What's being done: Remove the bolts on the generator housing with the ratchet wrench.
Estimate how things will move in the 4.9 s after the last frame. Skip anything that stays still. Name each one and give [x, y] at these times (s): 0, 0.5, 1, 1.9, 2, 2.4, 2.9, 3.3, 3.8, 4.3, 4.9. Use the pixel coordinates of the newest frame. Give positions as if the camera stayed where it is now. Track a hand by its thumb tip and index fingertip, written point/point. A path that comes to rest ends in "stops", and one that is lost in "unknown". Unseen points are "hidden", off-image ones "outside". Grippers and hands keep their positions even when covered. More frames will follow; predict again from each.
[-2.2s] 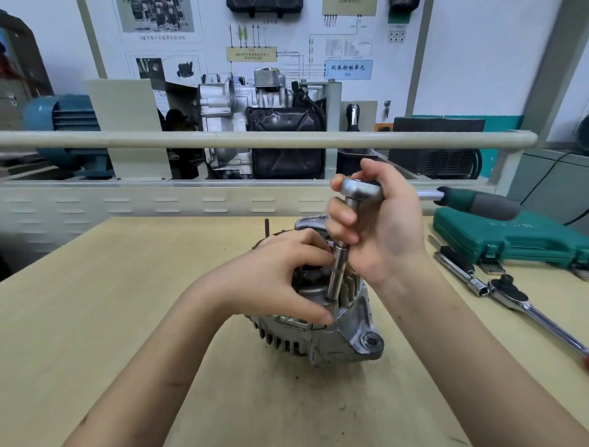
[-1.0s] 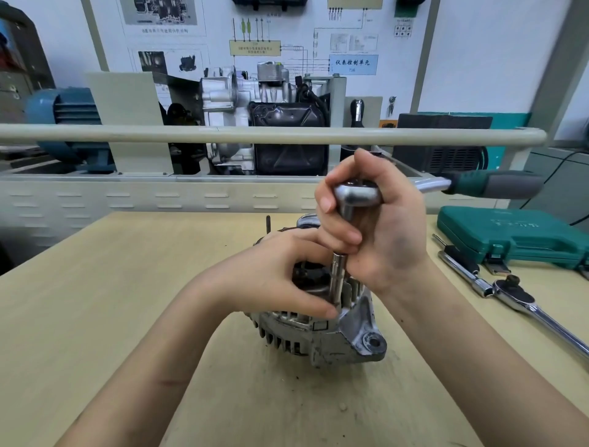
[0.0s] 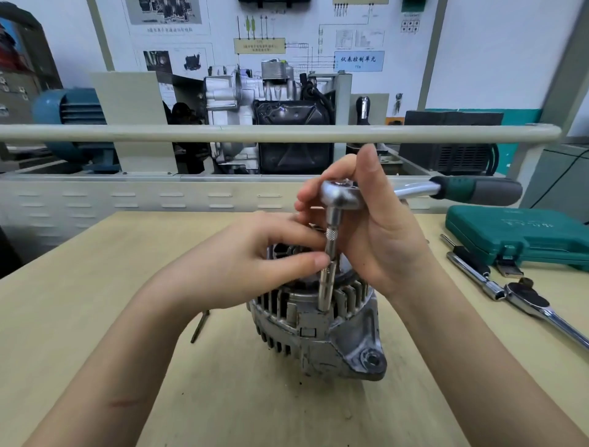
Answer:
ratchet wrench with green-black handle and socket extension: [348, 195] [340, 198] [347, 193] [337, 198] [342, 194] [338, 195] [333, 195] [327, 194] [332, 190] stops
left hand: [339, 267]/[345, 265] [347, 275]/[342, 274] [342, 278]/[328, 274] [343, 289]/[333, 284] [343, 281]/[335, 283] [337, 284]/[326, 284] [348, 286]/[337, 276] [356, 286]/[331, 281] [350, 282]/[336, 282] [348, 272]/[325, 272] [346, 283]/[347, 269]
right hand: [371, 151]/[325, 183] [334, 156]/[332, 189] [376, 130]/[323, 181] [345, 141]/[316, 190] [370, 141]/[319, 185] [354, 180]/[315, 182] [340, 179]/[318, 188] [323, 171]/[307, 186] [357, 154]/[298, 183] [360, 160]/[292, 180] [357, 155]/[300, 196]

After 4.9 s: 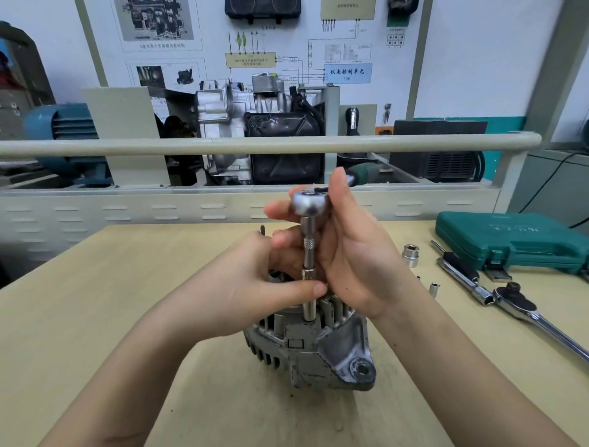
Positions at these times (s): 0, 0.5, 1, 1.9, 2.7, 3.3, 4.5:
left hand: [329, 293]/[331, 279] [348, 297]/[324, 290] [337, 300]/[316, 294] [343, 297]/[330, 279] [342, 293]/[322, 287] [343, 293]/[315, 286] [330, 295]/[317, 296]
right hand: [335, 169]/[279, 210] [333, 183]/[294, 205] [319, 178]/[267, 186] [335, 191]/[295, 190] [338, 205]/[316, 197] [338, 177]/[289, 196] [331, 168]/[285, 204]

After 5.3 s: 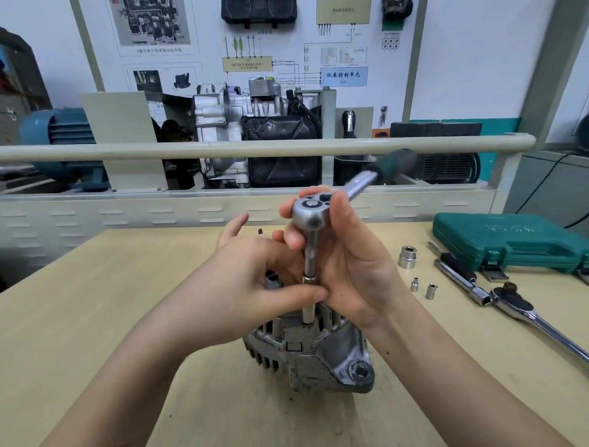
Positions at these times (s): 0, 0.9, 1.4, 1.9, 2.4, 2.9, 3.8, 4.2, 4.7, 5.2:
ratchet wrench with green-black handle and socket extension: [314, 210] [308, 204] [303, 210] [301, 208] [307, 206] [309, 202] [310, 203] [312, 203] [312, 203] [316, 205]
left hand: [331, 294]/[311, 296] [328, 288]/[309, 290] [326, 289]/[325, 277] [330, 287]/[319, 288] [331, 284]/[299, 289] [336, 281]/[318, 280] [333, 278]/[308, 285] [341, 284]/[320, 288] [330, 282]/[319, 287] [341, 283]/[328, 286]
right hand: [345, 198]/[296, 200] [332, 178]/[276, 208] [309, 198]/[269, 195] [303, 186]/[276, 200] [317, 200]/[288, 199] [312, 193]/[298, 200] [329, 194]/[286, 188] [330, 186]/[279, 204] [334, 186]/[279, 186] [333, 183]/[297, 180]

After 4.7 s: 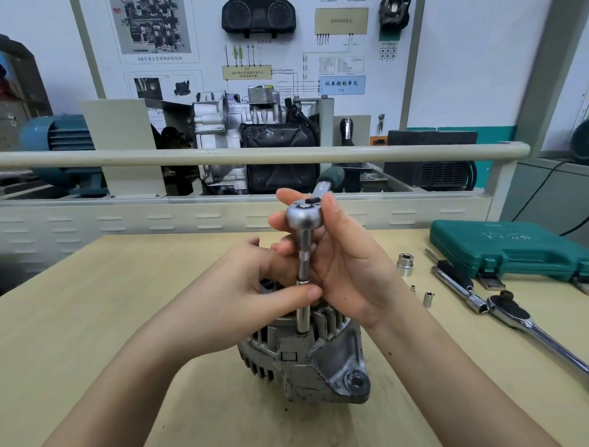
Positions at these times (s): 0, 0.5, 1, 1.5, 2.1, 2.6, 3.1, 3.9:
ratchet wrench with green-black handle and socket extension: [306, 213] [310, 215] [312, 216] [306, 216] [310, 215] [327, 213] [322, 211] [308, 214]
left hand: [325, 292]/[315, 296] [335, 293]/[323, 295] [334, 298]/[305, 299] [330, 293]/[296, 301] [329, 292]/[294, 304] [346, 294]/[304, 302] [333, 295]/[295, 299] [320, 301]/[326, 302]
right hand: [328, 197]/[274, 196] [326, 195]/[292, 190] [333, 215]/[307, 195] [321, 206]/[302, 197] [317, 191]/[283, 177] [365, 202]/[321, 253] [304, 238]/[272, 170] [289, 235]/[309, 228]

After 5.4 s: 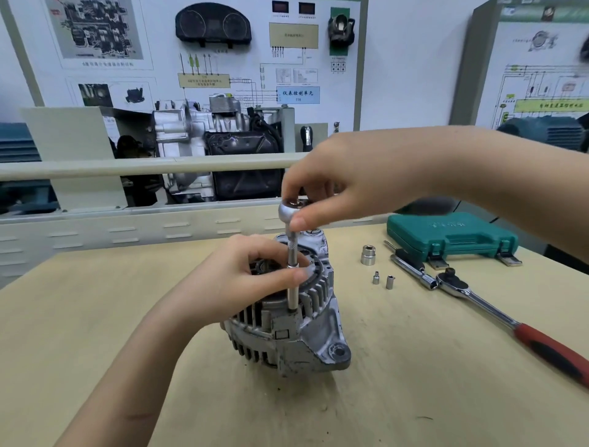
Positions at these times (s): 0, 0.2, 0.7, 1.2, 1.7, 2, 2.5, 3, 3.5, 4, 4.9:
left hand: [314, 275]/[315, 274] [314, 274]/[310, 277] [314, 275]/[311, 276] [319, 276]/[287, 282] [320, 276]/[285, 280] [317, 279]/[320, 276] [317, 276]/[295, 282] [318, 274]/[288, 280] [315, 273]/[297, 276] [314, 278]/[317, 278] [319, 273]/[284, 280]
right hand: [281, 226]/[285, 216] [293, 221]/[269, 212] [282, 221]/[293, 212] [277, 233]/[303, 217] [281, 229]/[306, 216] [286, 226]/[288, 219] [274, 230]/[296, 219] [272, 230]/[287, 217] [280, 230]/[275, 222] [281, 230]/[270, 224] [279, 227]/[295, 216]

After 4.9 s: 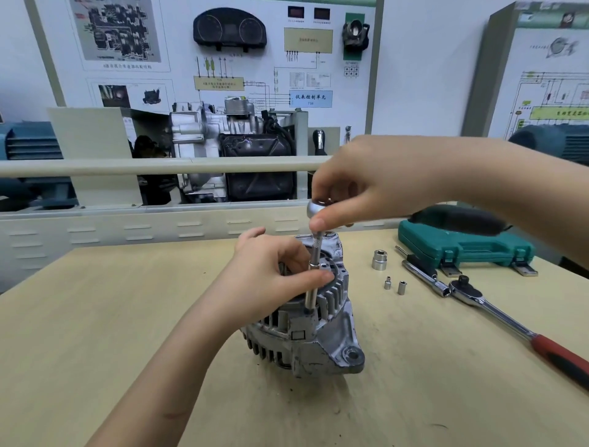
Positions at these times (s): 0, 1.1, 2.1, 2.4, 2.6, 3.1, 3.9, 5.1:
left hand: [338, 275]/[303, 281] [336, 278]/[304, 283] [331, 276]/[325, 280] [334, 273]/[303, 278] [332, 273]/[330, 273] [330, 273]/[306, 277] [330, 283]/[308, 287] [338, 277]/[320, 286]
right hand: [303, 229]/[315, 219] [294, 238]/[301, 226] [292, 231]/[281, 218] [287, 231]/[308, 221] [293, 227]/[288, 219] [283, 233]/[312, 225] [313, 235]/[292, 218] [308, 233]/[309, 219]

